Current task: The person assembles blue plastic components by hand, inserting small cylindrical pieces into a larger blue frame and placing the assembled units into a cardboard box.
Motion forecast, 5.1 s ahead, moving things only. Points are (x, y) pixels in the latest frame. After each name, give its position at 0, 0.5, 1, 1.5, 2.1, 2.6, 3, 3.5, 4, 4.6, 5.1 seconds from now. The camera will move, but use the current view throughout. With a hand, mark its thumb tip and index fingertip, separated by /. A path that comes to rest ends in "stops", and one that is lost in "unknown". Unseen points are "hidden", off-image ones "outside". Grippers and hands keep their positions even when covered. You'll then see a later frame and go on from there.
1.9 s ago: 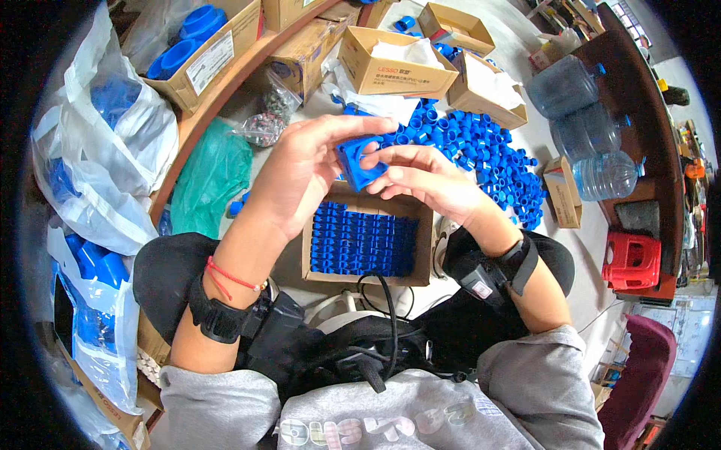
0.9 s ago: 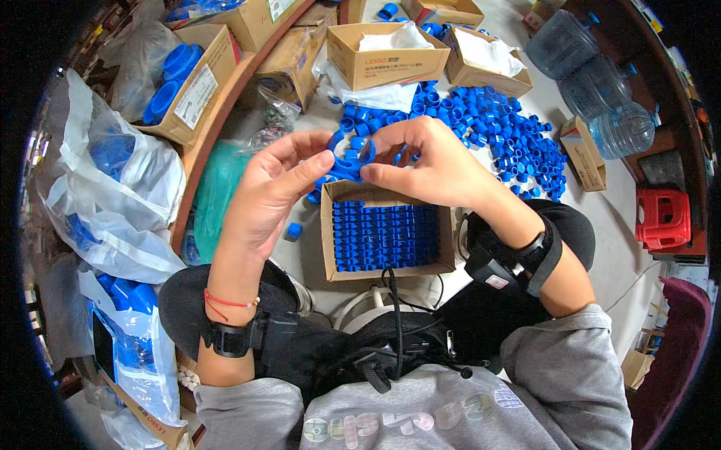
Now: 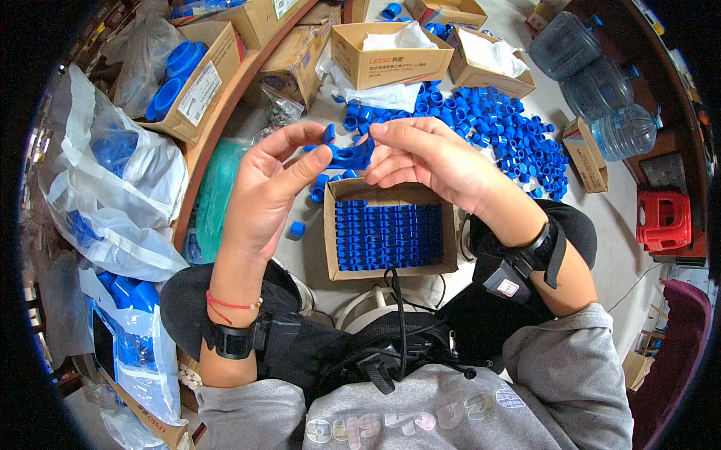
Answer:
blue plastic pipe clip: (348, 151) (352, 158) (349, 156) (349, 152) (382, 202) (385, 205) (382, 205) (382, 206) hidden hidden hidden
left hand: (325, 148)/(326, 126) (329, 147)/(324, 126) (337, 155)/(319, 120) (338, 162)/(323, 128) (314, 158)/(306, 118) (331, 140)/(330, 110) (320, 141)/(320, 113) (327, 144)/(327, 115) (306, 171)/(297, 136) (242, 227)/(238, 218) (262, 218)/(257, 207)
right hand: (377, 122)/(367, 148) (376, 143)/(366, 145) (365, 152)/(364, 148) (369, 152)/(368, 150) (388, 198)/(395, 198) (385, 203)/(393, 199) (382, 202)/(390, 198) (381, 201)/(390, 197) (437, 113)/(437, 120) (524, 221)/(537, 209) (481, 244)/(497, 217)

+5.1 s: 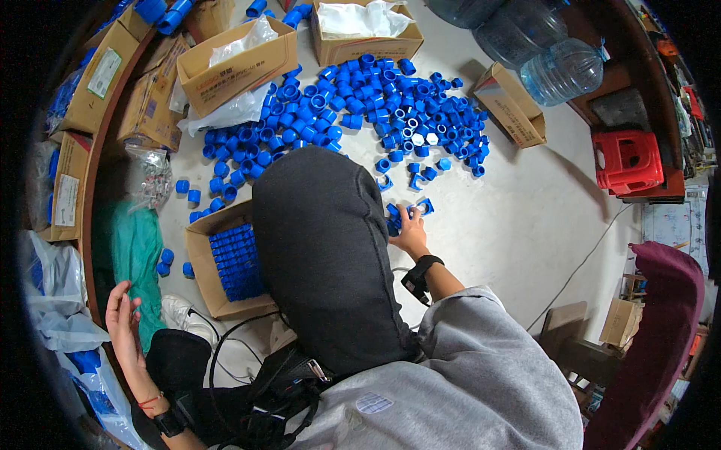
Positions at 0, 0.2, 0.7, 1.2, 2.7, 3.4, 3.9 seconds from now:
blue plastic pipe clip: (393, 211) (391, 213) (398, 223) hidden (87, 235) (62, 276) (67, 282)
blue plastic pipe clip: (393, 226) (392, 227) (401, 232) hidden (153, 240) (141, 260) (158, 268)
left hand: (123, 292)/(123, 280) (123, 290)/(124, 278) (121, 284)/(122, 271) (114, 245)/(116, 229) (140, 235)/(156, 229) (151, 257)/(150, 260) (144, 262)/(160, 251)
right hand: (385, 237)/(400, 202) (386, 236)/(396, 205) (396, 235)/(400, 215) (415, 233)/(424, 217) (151, 169)/(155, 163) (128, 220)/(122, 192) (133, 228)/(128, 202)

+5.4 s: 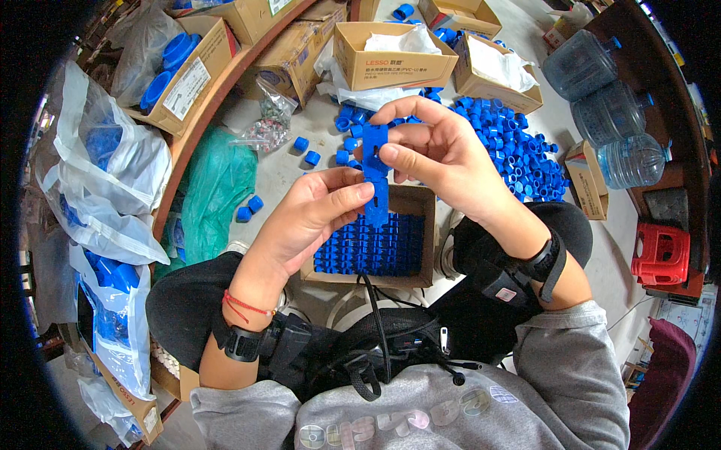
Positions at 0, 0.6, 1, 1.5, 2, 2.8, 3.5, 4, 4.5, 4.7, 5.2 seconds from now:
blue plastic pipe clip: (375, 150) (368, 150) (365, 147) (375, 151) (380, 152) (397, 138) (373, 148) (367, 151) (367, 158) stops
blue plastic pipe clip: (376, 202) (369, 201) (366, 199) (369, 201) (371, 203) (383, 176) (360, 169) (349, 166) (346, 170) (348, 169) (358, 171)
left hand: (367, 181)/(370, 174) (366, 177)/(372, 175) (364, 177)/(367, 170) (373, 187)/(372, 178) (375, 197)/(369, 184) (356, 158)/(363, 155) (356, 166)/(363, 143) (349, 167)/(364, 145) (353, 174)/(368, 149) (351, 173)/(368, 148) (336, 155)/(330, 133)
right hand: (386, 148)/(378, 121) (383, 151)/(377, 125) (390, 144)/(376, 113) (396, 146)/(383, 111) (385, 147)/(389, 165) (399, 141)/(398, 160) (377, 147)/(402, 162) (370, 151)/(391, 163) (371, 149)/(385, 161) (373, 148)/(387, 160) (375, 161)/(390, 163)

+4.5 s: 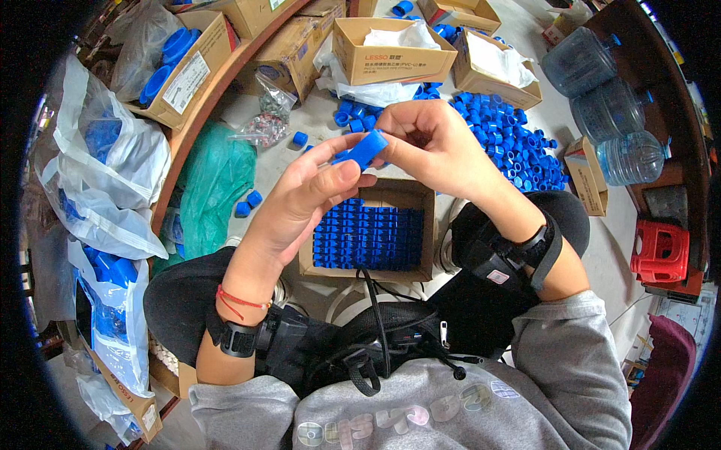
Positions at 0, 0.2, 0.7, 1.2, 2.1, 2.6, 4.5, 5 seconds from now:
blue plastic pipe clip: (367, 147) (370, 146) (368, 149) (376, 189) hidden hidden hidden hidden
blue plastic pipe clip: (346, 160) (348, 159) (357, 163) (370, 192) hidden hidden hidden hidden
left hand: (353, 161)/(368, 140) (351, 160)/(368, 138) (336, 144)/(330, 125) (260, 156)/(264, 139) (261, 156)/(265, 143) (262, 154)/(265, 143) (263, 153)/(268, 142) (265, 150)/(270, 139)
right hand: (371, 139)/(385, 151) (373, 137)/(387, 150) (375, 152)/(389, 155) (383, 185)/(395, 189) (379, 199)/(391, 201) (378, 199)/(389, 202) (378, 198)/(389, 199) (379, 192)/(390, 202)

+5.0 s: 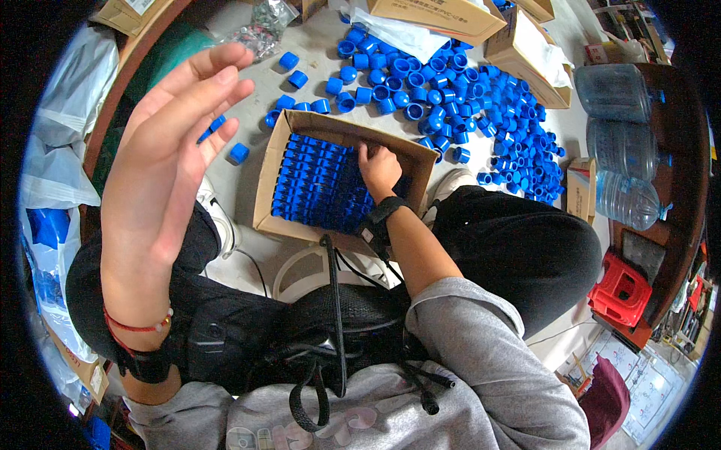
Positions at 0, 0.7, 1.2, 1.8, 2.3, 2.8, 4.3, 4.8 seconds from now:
left hand: (224, 65)/(242, 50) (238, 60)/(259, 48) (230, 63)/(249, 49) (226, 64)/(247, 50) (235, 64)/(253, 50) (233, 70)/(253, 51) (228, 65)/(248, 46) (226, 60)/(241, 44)

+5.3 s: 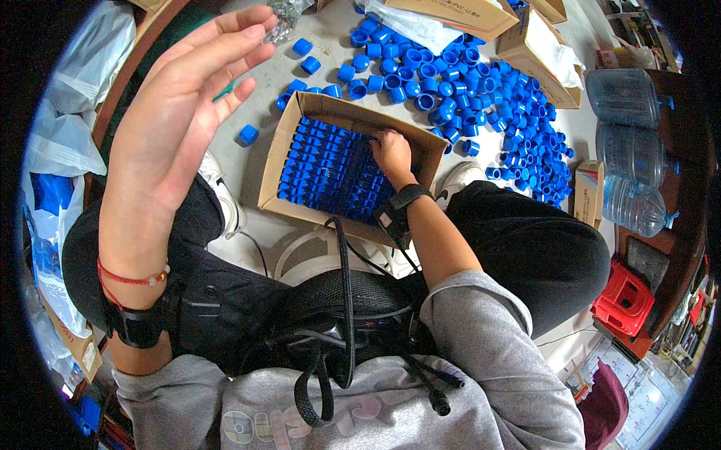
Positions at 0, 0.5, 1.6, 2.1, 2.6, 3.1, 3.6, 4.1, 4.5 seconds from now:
right hand: (374, 140)/(376, 135) (370, 142)/(374, 136) (389, 138)/(392, 137) (387, 139)/(389, 136) (389, 146)/(389, 140) stops

